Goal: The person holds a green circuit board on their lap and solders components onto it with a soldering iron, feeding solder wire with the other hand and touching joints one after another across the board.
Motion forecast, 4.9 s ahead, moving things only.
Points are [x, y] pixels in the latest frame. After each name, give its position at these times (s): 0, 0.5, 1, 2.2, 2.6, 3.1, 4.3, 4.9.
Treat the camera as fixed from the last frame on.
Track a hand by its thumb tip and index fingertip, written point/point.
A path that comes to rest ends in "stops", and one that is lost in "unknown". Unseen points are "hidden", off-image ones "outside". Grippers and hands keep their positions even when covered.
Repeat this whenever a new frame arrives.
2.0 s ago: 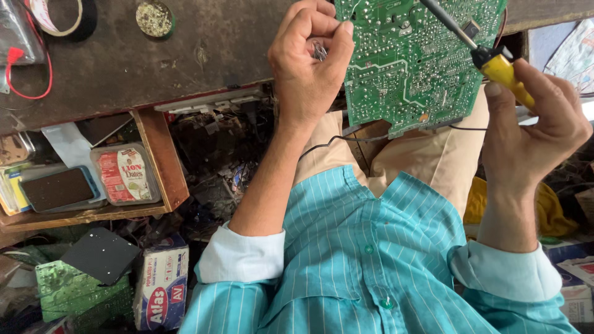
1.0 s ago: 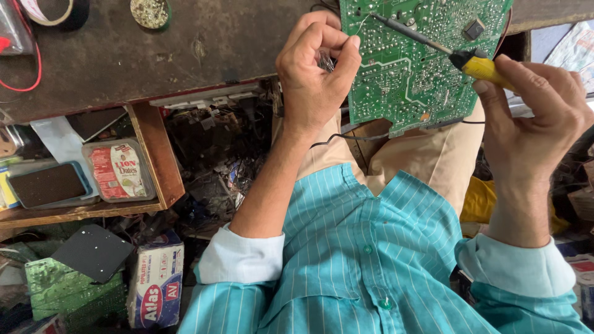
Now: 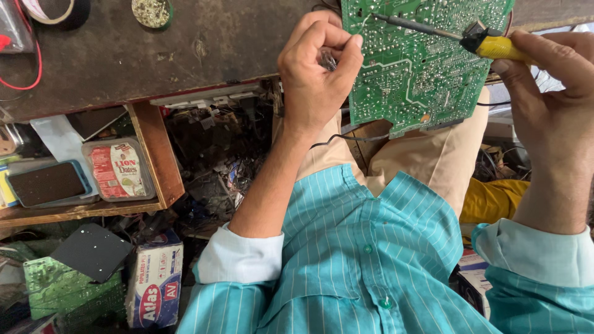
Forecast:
yellow-handled soldering iron: [472, 41] [471, 43] [460, 92] [411, 99] [411, 100] [412, 99] [427, 96] [468, 82]
coiled bundle of solder wire: [328, 60] [321, 63] [330, 68] [328, 66] [328, 66] [329, 66] [324, 70] [322, 72]
left hand: [358, 37]/[349, 45] [348, 38]/[340, 39] [360, 46]/[347, 55] [356, 44]/[345, 55] [359, 45]/[346, 54] [358, 43]/[346, 54] [351, 50]/[344, 56] [352, 50]/[345, 54]
right hand: [507, 75]/[519, 50] [505, 78]/[518, 54] [469, 123]/[486, 112] [416, 129]/[430, 112] [418, 128]/[430, 111] [418, 128]/[431, 111] [444, 128]/[456, 115] [463, 124]/[483, 95]

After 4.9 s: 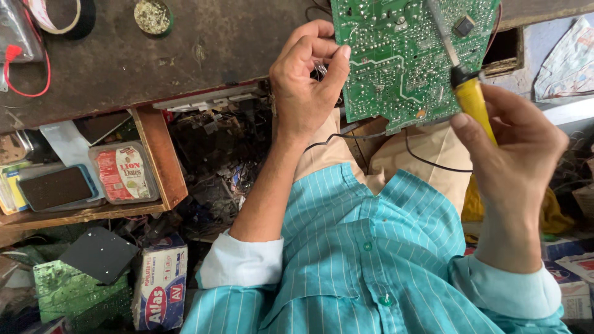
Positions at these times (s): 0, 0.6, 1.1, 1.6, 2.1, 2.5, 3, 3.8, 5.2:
yellow-handled soldering iron: [461, 77] [482, 40] [501, 41] [504, 33] [477, 80] [432, 92] [423, 88] [423, 88] [429, 91]
coiled bundle of solder wire: [318, 71] [355, 126] [357, 120] [359, 112] [301, 84] [311, 79] [313, 77] [311, 75] [325, 75]
left hand: [346, 50]/[340, 53] [393, 125]/[385, 122] [386, 127]/[382, 113] [395, 114]/[389, 108] [324, 59]/[320, 57] [337, 55]/[330, 54] [339, 54]/[332, 54] [337, 51]/[332, 50] [350, 50]/[343, 54]
right hand: [458, 119]/[477, 89] [412, 101]/[441, 78] [422, 101]/[453, 78] [422, 100]/[455, 77] [465, 109]/[489, 88] [440, 115]/[455, 99] [433, 114]/[446, 99] [432, 115]/[444, 94] [438, 118]/[450, 102]

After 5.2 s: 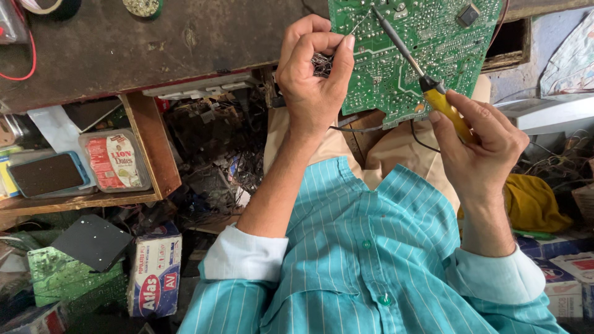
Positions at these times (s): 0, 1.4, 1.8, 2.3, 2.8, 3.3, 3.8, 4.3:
yellow-handled soldering iron: [429, 84] [428, 87] [427, 87] [429, 85] [436, 74] [438, 81] [419, 93] [421, 94]
right hand: [437, 113]/[451, 96] [437, 114]/[449, 98] [437, 113]/[449, 96] [440, 111]/[452, 90] [447, 99]/[462, 78] [449, 109]/[463, 88] [426, 121]/[439, 103] [427, 123]/[441, 105]

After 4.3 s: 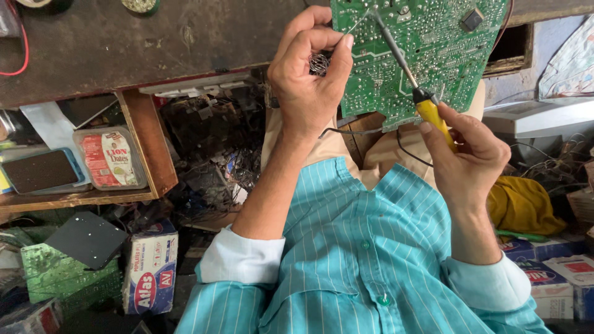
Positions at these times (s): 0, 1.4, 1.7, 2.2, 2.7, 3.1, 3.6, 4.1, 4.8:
yellow-handled soldering iron: [421, 96] [492, 79] [452, 89] [437, 93] [432, 91] [429, 92] [429, 92] [433, 93] [436, 92]
coiled bundle of solder wire: [319, 63] [317, 64] [331, 66] [332, 64] stops
left hand: [345, 39]/[338, 39] [344, 41]/[335, 42] [364, 41]/[358, 39] [363, 35]/[357, 32] [364, 36]/[360, 33] [363, 33]/[357, 29] [365, 31]/[358, 29] [364, 36]/[354, 35] [364, 33]/[357, 31]
right hand: [427, 126]/[441, 108] [488, 111]/[511, 94] [457, 117]/[477, 99] [446, 126]/[461, 109] [440, 119]/[455, 105] [435, 122]/[448, 107] [432, 124]/[449, 109] [440, 122]/[454, 103] [443, 122]/[458, 103]

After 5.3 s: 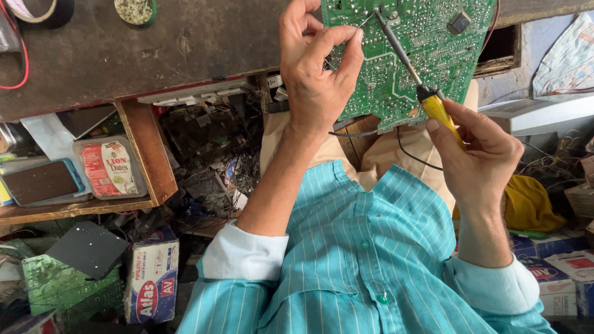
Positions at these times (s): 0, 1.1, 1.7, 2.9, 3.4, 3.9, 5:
yellow-handled soldering iron: [426, 93] [466, 70] hidden outside [483, 73] [479, 50] [532, 43]
coiled bundle of solder wire: [329, 64] [325, 68] [333, 54] [325, 66] [324, 80] [362, 122] [357, 115]
left hand: [358, 35]/[353, 30] [354, 42]/[345, 39] [365, 26]/[355, 23] [352, 40]/[342, 39] [353, 53]/[343, 50] [388, 113]/[385, 105] [388, 113]/[383, 106]
right hand: [434, 123]/[448, 104] [480, 107]/[497, 88] [503, 50]/[511, 24] [501, 70]/[510, 43] [497, 120]/[518, 99] [412, 112]/[443, 98] [447, 107]/[479, 94]

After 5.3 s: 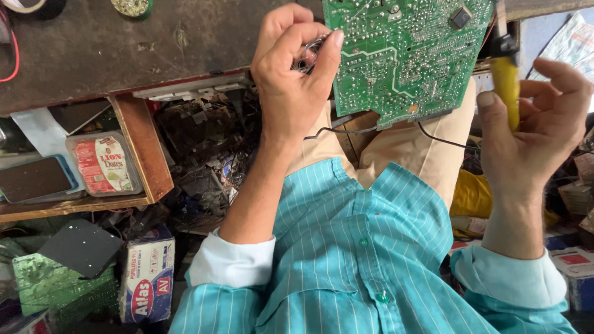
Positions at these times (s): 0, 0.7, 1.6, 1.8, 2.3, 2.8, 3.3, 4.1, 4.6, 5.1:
yellow-handled soldering iron: [504, 47] [444, 77] [437, 81] [435, 83] [433, 83] [537, 12] [504, 1] outside [498, 8] [453, 72]
coiled bundle of solder wire: [309, 55] [320, 59] [323, 55] [320, 56] [320, 55] [315, 43] [321, 36] [320, 31] stops
left hand: [337, 37]/[328, 35] [346, 43]/[332, 44] [351, 36]/[339, 33] [345, 36]/[334, 33] [347, 36]/[334, 36] [344, 28]/[333, 29] [348, 24]/[338, 23] [346, 18]/[337, 19] [343, 16]/[333, 19] [342, 19]/[332, 22]
right hand: [492, 105]/[528, 84] [457, 105]/[475, 88] [451, 109]/[462, 95] [448, 113]/[460, 101] [446, 114]/[462, 99] [547, 55]/[559, 27] [521, 41]/[524, 15] [513, 42]/[515, 18] [517, 42]/[521, 18] [475, 107]/[489, 86]

